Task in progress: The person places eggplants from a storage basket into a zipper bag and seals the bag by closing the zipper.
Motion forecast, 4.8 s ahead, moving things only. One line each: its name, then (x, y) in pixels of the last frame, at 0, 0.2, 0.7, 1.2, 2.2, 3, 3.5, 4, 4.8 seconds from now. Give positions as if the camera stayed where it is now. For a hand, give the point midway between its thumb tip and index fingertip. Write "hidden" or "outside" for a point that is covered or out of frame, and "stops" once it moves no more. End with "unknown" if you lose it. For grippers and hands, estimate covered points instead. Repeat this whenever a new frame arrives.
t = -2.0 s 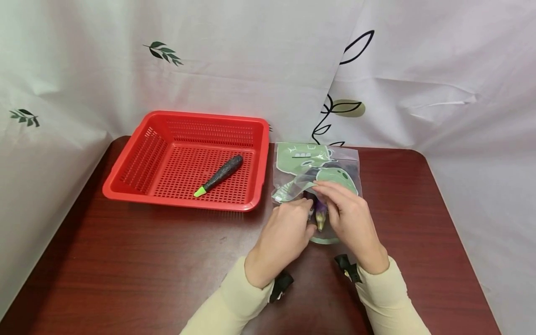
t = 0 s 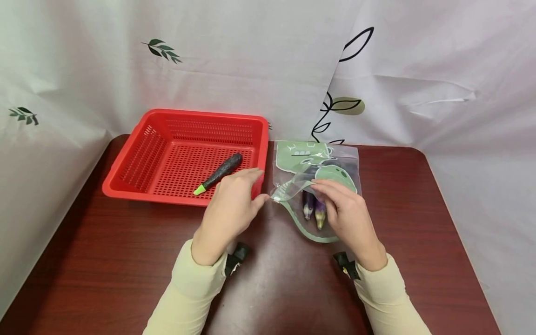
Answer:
left hand: (261, 186) (252, 179) (238, 169) (222, 158) (213, 151) (218, 152) (218, 159) (216, 173) (202, 184)

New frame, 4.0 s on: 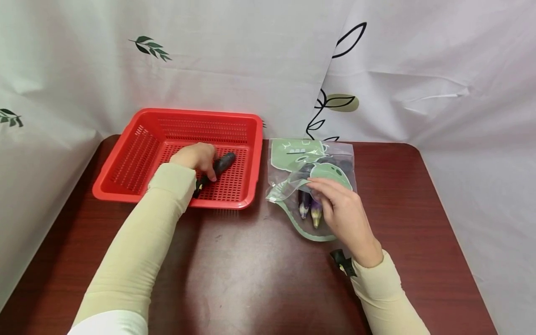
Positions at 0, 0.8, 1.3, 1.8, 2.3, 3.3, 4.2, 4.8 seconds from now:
dark eggplant with green stem: (215, 171) (215, 172) (215, 170) (215, 164) (219, 153) (223, 151) (228, 156) (238, 168)
left hand: (209, 173) (195, 184) (193, 182) (194, 176) (198, 168) (203, 168) (207, 176) (215, 189)

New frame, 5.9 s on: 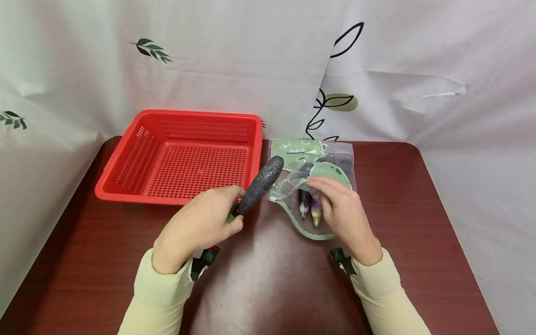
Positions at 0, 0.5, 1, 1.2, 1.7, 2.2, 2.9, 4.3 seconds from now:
dark eggplant with green stem: (257, 188) (265, 196) (274, 205) (275, 209) (284, 217) (289, 218) (292, 209) (294, 190)
left hand: (235, 213) (244, 222) (252, 232) (252, 237) (256, 245) (264, 246) (274, 239) (292, 215)

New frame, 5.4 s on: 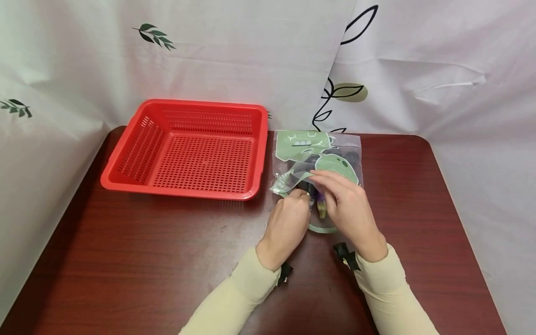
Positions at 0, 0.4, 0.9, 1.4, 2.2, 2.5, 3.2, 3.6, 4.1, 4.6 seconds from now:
left hand: (304, 205) (307, 201) (292, 210) (273, 189) (273, 204) (272, 205) stops
right hand: (314, 180) (315, 180) (316, 180) (322, 186) (284, 202) (277, 204) (276, 205) (274, 206) (276, 205) (279, 204)

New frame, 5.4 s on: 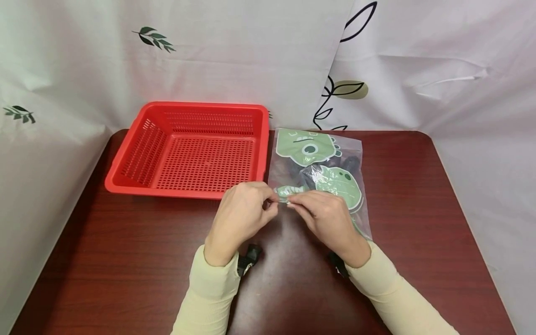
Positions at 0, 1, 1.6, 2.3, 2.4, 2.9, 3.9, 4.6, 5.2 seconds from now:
right hand: (285, 205) (288, 204) (291, 204) (294, 204) (294, 204) (295, 203) (298, 204) stops

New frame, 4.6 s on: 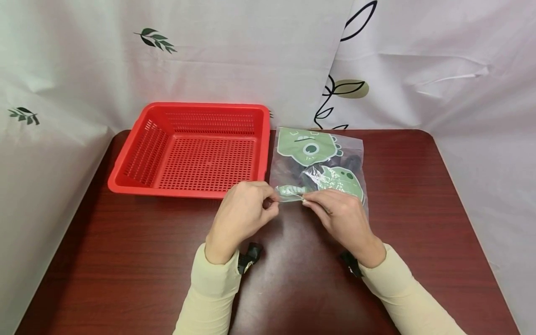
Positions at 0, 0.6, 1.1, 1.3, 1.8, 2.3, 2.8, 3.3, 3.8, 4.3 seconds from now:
right hand: (301, 203) (303, 203) (303, 203) (304, 203) (305, 202) (306, 203) (307, 203) (307, 203) (311, 203) (313, 203)

